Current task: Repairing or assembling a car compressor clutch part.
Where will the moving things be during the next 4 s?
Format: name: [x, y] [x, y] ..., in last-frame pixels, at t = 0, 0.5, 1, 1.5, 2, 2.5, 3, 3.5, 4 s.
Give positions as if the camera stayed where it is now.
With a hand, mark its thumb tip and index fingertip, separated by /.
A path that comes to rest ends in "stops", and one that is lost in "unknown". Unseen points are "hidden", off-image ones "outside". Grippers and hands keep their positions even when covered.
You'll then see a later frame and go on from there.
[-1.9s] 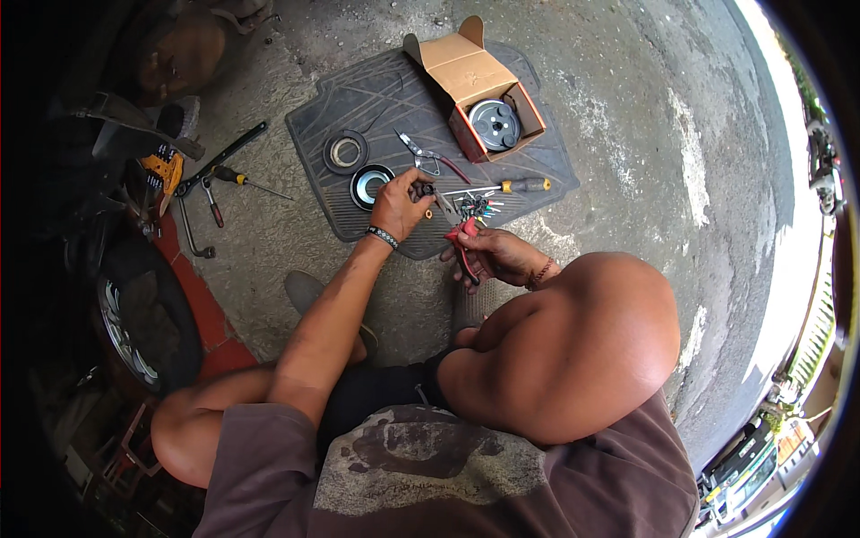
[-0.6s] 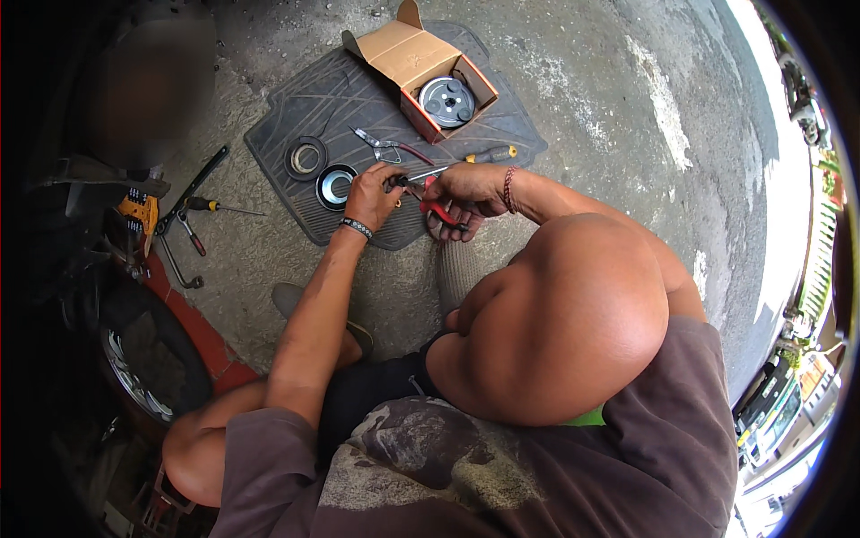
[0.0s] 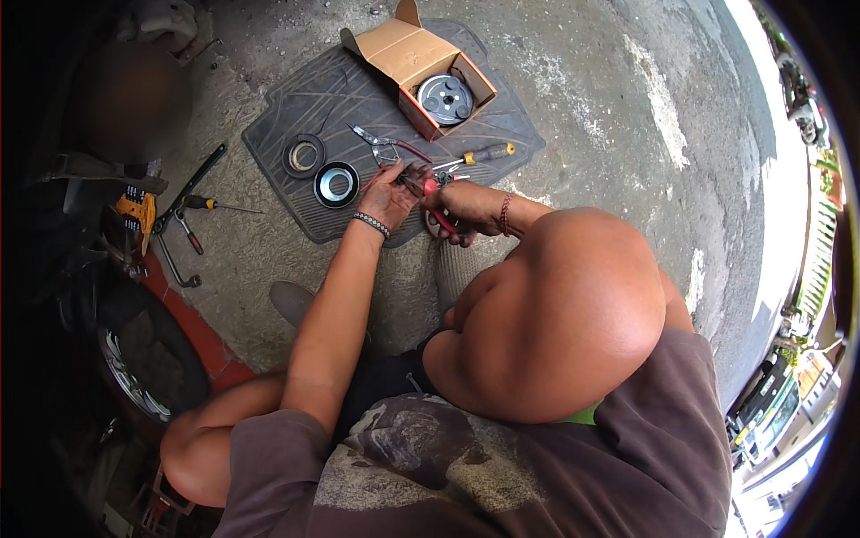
red-handled needle-nose pliers: [430, 196] [421, 199] [414, 196] [416, 194] [415, 186] [419, 191] [422, 187] [415, 189] [414, 185]
right hand: [425, 206]/[431, 228] [420, 185]/[411, 219] [413, 194]/[409, 217] [413, 200]/[416, 204] [414, 196]/[420, 201] [412, 199]/[420, 218] [415, 188]/[409, 201] [411, 186]/[408, 204] [408, 187]/[410, 201]

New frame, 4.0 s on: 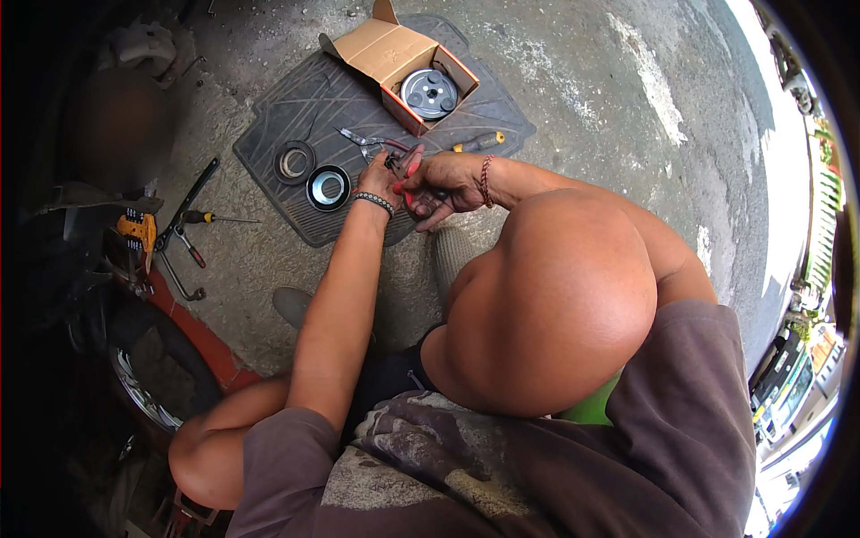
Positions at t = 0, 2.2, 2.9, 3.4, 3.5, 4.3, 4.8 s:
red-handled needle-nose pliers: [404, 180] [409, 184] [413, 198] [418, 181] [414, 184] [402, 190] [395, 196]
small black wire connector: [391, 160] [394, 164] [374, 175] [371, 195] [366, 198] [376, 205] [374, 205]
left hand: [381, 150]/[408, 152] [389, 151]/[411, 154] [357, 160]/[380, 166] [372, 201]/[382, 194] [370, 205]/[380, 197] [376, 203]/[383, 207] [387, 201]/[378, 206]
right hand: [398, 183]/[401, 196] [404, 172]/[400, 193] [405, 206]/[415, 222] [422, 194]/[434, 178] [423, 197]/[430, 182] [407, 201]/[415, 187] [407, 205]/[414, 188]

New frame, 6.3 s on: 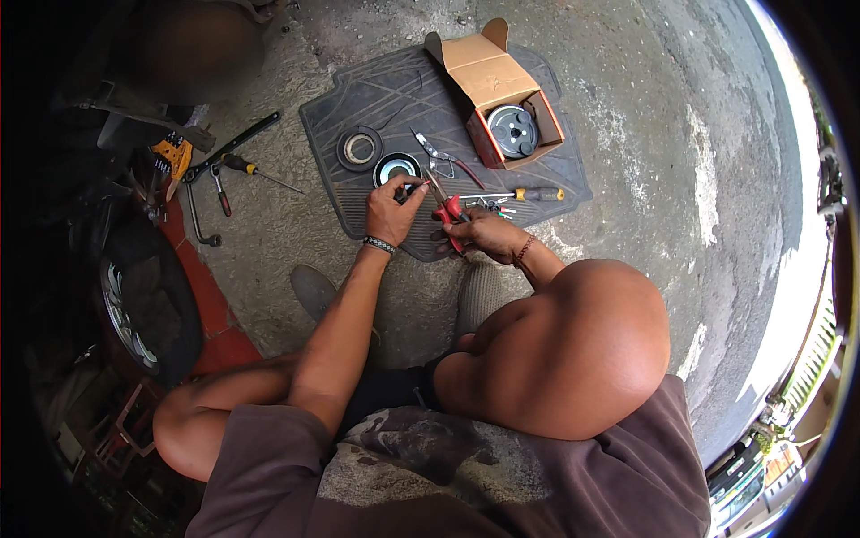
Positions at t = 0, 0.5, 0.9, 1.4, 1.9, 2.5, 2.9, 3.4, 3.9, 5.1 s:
red-handled needle-nose pliers: [449, 211] [461, 246] stops
small black wire connector: [404, 192] [392, 201] [406, 203] [414, 209] [406, 207] [395, 184] [404, 183] [423, 194] [417, 186] [336, 212]
left hand: [425, 186]/[418, 182] [402, 200]/[392, 195] [404, 194]/[396, 190] [402, 183]/[394, 171] [401, 175]/[397, 176] [407, 162]/[402, 147] [412, 165]/[402, 159] [408, 165]/[411, 172] [412, 169]/[402, 160] [388, 194]/[381, 190]
right hand: [449, 222]/[441, 227] [448, 235]/[448, 209] [416, 198]/[417, 182] [412, 189]/[417, 179] [415, 184]/[416, 172] [423, 163]/[426, 152] [421, 169]/[423, 159] [424, 171]/[424, 160] [422, 170]/[424, 158] [479, 152]/[477, 139]

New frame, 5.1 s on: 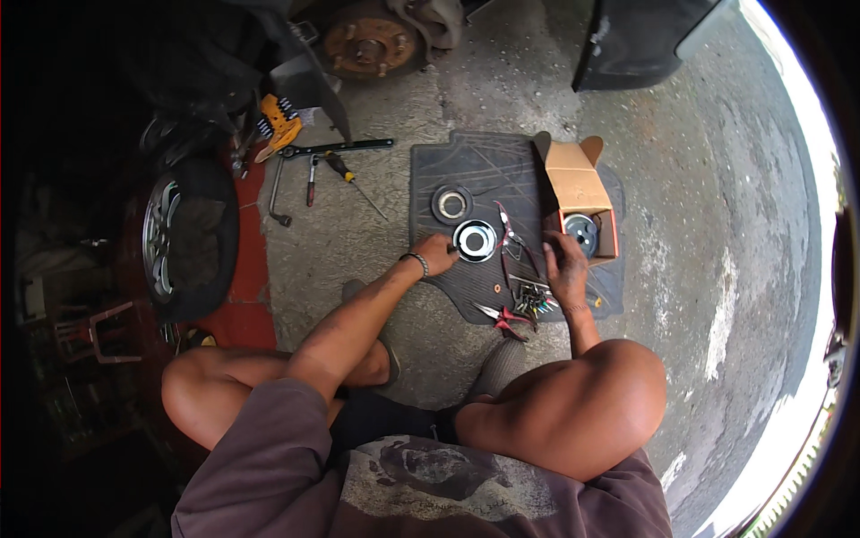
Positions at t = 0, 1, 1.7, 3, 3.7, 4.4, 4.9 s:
small black wire connector: [451, 249] [374, 226] [373, 218] stops
bunch of bolts and small hardware: [531, 300] [531, 300] [531, 300] [497, 286] [230, 298] stops
left hand: [455, 252]/[449, 246] [384, 233]/[382, 219] [378, 229]/[372, 213] [495, 283]/[496, 275] [245, 285]/[253, 274] [388, 236]/[377, 218] [483, 263]/[477, 214]
right hand: [548, 245]/[550, 233] [559, 218]/[562, 205] [532, 301]/[544, 278] [526, 294]/[532, 284] [509, 297]/[507, 283] [580, 308]/[586, 292] [594, 252]/[603, 241]

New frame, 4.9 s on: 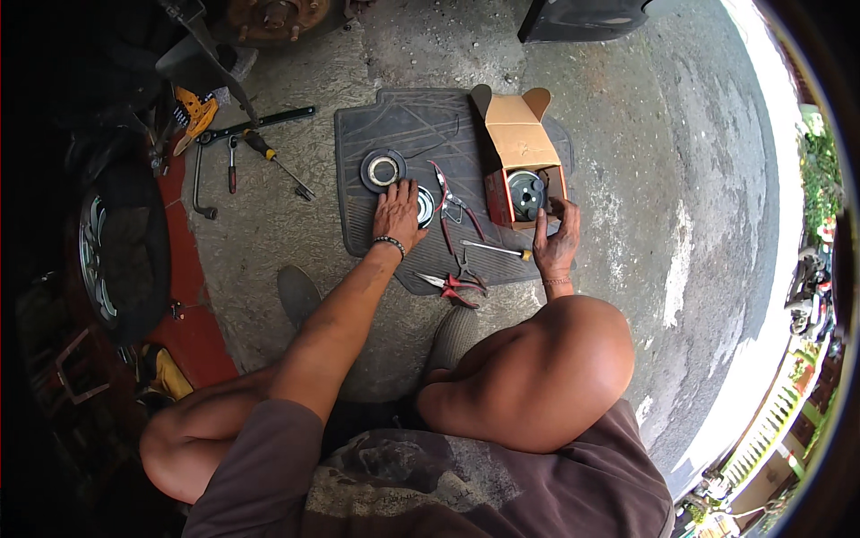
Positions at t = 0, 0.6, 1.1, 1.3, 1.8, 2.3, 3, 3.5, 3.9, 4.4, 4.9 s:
clutch coil with red wire: [415, 206] [446, 260] hidden hidden [153, 487] [146, 329] [145, 336] [135, 325] [149, 310] [120, 433] [357, 296]
left hand: [423, 229]/[412, 178] [378, 225]/[435, 198] [199, 182]/[462, 190] [217, 159]/[516, 193] [251, 180]/[421, 163] [253, 168]/[388, 147] [248, 181]/[377, 142] [226, 196]/[366, 142] [220, 210]/[372, 143] [159, 345]/[307, 199] [403, 347]/[341, 137]
right hand: [543, 212]/[553, 200] [635, 169]/[639, 160] [495, 233]/[503, 185] [536, 269]/[564, 208] [437, 284]/[448, 242] [400, 254]/[403, 209] [408, 252]/[407, 217] [404, 252]/[403, 202] [398, 253]/[393, 221] [313, 326]/[334, 281] [354, 316]/[398, 215]

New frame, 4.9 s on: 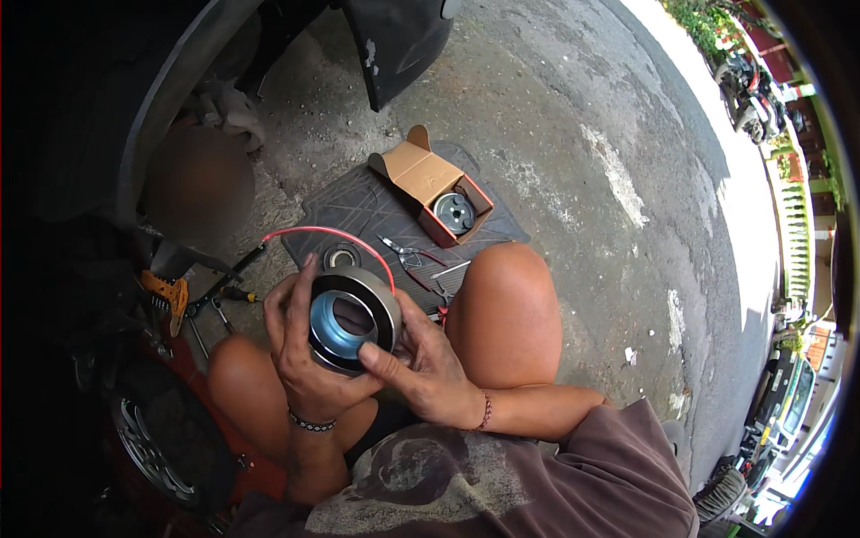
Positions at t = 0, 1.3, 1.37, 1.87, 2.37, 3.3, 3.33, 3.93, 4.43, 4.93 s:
clutch coil with red wire: [352, 320] [366, 317] [366, 322] [427, 229] [495, 238] [386, 289] [385, 290] [380, 303] stops
left hand: [409, 357]/[304, 263] [335, 295]/[346, 291] [335, 295]/[346, 294] [208, 322]/[185, 278] [134, 446]/[122, 395] [148, 384]/[136, 371] [149, 378]/[138, 365] [182, 314]/[169, 306] [130, 441]/[113, 422] [223, 528]/[198, 521]
right hand: [367, 350]/[359, 286] [407, 267]/[368, 272] [406, 268]/[367, 273] [495, 205]/[442, 196] [546, 197]/[503, 186] [382, 281]/[386, 276] [379, 282]/[383, 278] [388, 292]/[389, 290] [367, 294]/[366, 287] [351, 303]/[343, 293]

